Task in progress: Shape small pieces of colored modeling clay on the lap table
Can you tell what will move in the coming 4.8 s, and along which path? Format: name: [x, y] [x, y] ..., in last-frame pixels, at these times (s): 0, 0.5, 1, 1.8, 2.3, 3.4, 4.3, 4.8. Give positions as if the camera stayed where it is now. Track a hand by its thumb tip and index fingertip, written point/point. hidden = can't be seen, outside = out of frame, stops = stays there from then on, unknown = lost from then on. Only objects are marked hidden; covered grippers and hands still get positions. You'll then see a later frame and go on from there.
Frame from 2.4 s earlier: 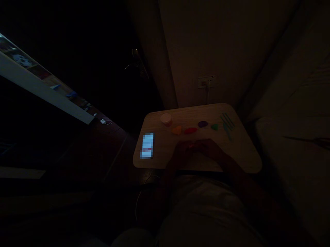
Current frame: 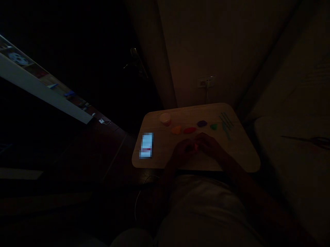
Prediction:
small pinkish-red clay piece: [195, 147] [193, 144] [188, 144] [194, 146] [194, 146] [195, 147] [194, 143] [195, 142]
left hand: [198, 149]/[193, 150] [195, 146]/[195, 146] [190, 143]/[191, 150] [195, 147]/[195, 142] [195, 147]/[196, 141] [198, 149]/[198, 140] [195, 144]/[194, 148] [196, 146]/[197, 145]
right hand: [196, 142]/[195, 140] [196, 143]/[191, 136] [195, 143]/[191, 142] [192, 150]/[191, 146] [192, 146]/[190, 146] [194, 146]/[197, 153] [193, 146]/[196, 151] [195, 140]/[194, 146]

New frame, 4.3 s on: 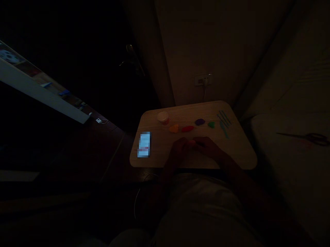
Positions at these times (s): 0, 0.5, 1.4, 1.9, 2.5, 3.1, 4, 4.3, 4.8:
left hand: [192, 142]/[192, 146] [194, 144]/[195, 144] [196, 149]/[194, 144] [193, 147]/[193, 150] [194, 147]/[194, 140] [195, 146]/[192, 144] [195, 148]/[194, 142] [195, 146]/[193, 144] [190, 142]/[192, 147]
right hand: [191, 145]/[194, 150] [193, 139]/[192, 144] [192, 143]/[191, 149] [191, 145]/[194, 150] [192, 141]/[195, 149] [191, 144]/[192, 150] [192, 142]/[193, 149] stops

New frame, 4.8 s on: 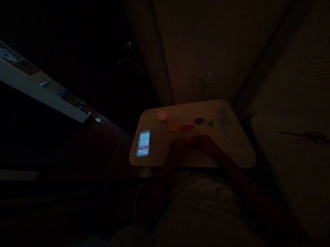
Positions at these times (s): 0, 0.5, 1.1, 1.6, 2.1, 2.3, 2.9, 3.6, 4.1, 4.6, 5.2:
left hand: [189, 141]/[191, 146] [190, 143]/[192, 149] [191, 141]/[191, 146] [191, 141]/[191, 140] [191, 141]/[189, 142] [192, 142]/[189, 142] [193, 144]/[190, 141] [194, 146]/[193, 144] [190, 141]/[190, 148] [192, 142]/[191, 141] [191, 143]/[189, 135]
right hand: [192, 139]/[192, 148] [189, 147]/[191, 146] [189, 143]/[192, 148] [190, 139]/[191, 146] [192, 138]/[191, 140] [192, 139]/[190, 142] [189, 143]/[188, 145] [191, 141]/[195, 149] [188, 147]/[192, 148] [191, 140]/[196, 148] [190, 138]/[192, 143]

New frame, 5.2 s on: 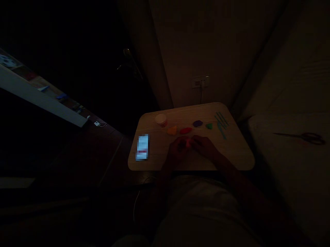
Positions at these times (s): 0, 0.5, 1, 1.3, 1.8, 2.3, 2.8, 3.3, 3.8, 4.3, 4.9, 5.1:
left hand: [190, 146]/[188, 138] [190, 146]/[190, 145] [192, 148]/[192, 144] [190, 145]/[192, 145] [188, 143]/[190, 146] [191, 147]/[191, 142] [188, 144]/[188, 147] [192, 149]/[190, 149] [191, 149]/[193, 143] [194, 150]/[193, 142] [188, 144]/[189, 147] [186, 143]/[189, 143]
right hand: [189, 141]/[191, 146] [189, 146]/[189, 147] [189, 144]/[191, 149] [191, 141]/[194, 149] [189, 146]/[186, 141] [192, 143]/[188, 139] [190, 143]/[187, 145] [188, 148]/[187, 150] [188, 147]/[187, 147] [190, 145]/[187, 148] [187, 150]/[190, 151] [189, 145]/[188, 149]

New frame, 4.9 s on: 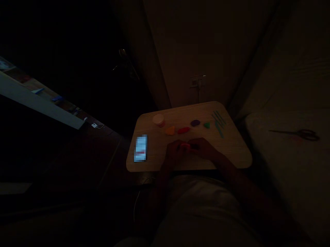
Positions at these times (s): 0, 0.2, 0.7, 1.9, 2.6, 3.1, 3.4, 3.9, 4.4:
left hand: [186, 144]/[187, 147] [184, 142]/[188, 143] [189, 147]/[188, 141] [192, 151]/[192, 144] [187, 145]/[187, 145] [187, 144]/[188, 141] [187, 145]/[189, 141] [189, 149]/[186, 147] [189, 147]/[189, 141]
right hand: [186, 150]/[188, 150] [187, 144]/[186, 148] [188, 142]/[187, 148] [187, 146]/[185, 147] [187, 146]/[183, 146] [187, 144]/[184, 144] [188, 142]/[185, 145] [186, 147]/[185, 149] [187, 144]/[184, 147]

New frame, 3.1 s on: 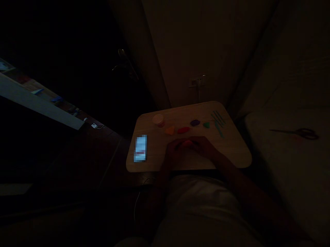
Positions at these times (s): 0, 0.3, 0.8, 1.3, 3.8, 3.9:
left hand: [186, 143]/[188, 141] [187, 145]/[188, 141] [189, 149]/[186, 147] [189, 147]/[188, 140] [179, 129]/[190, 122] [176, 129]/[188, 121]

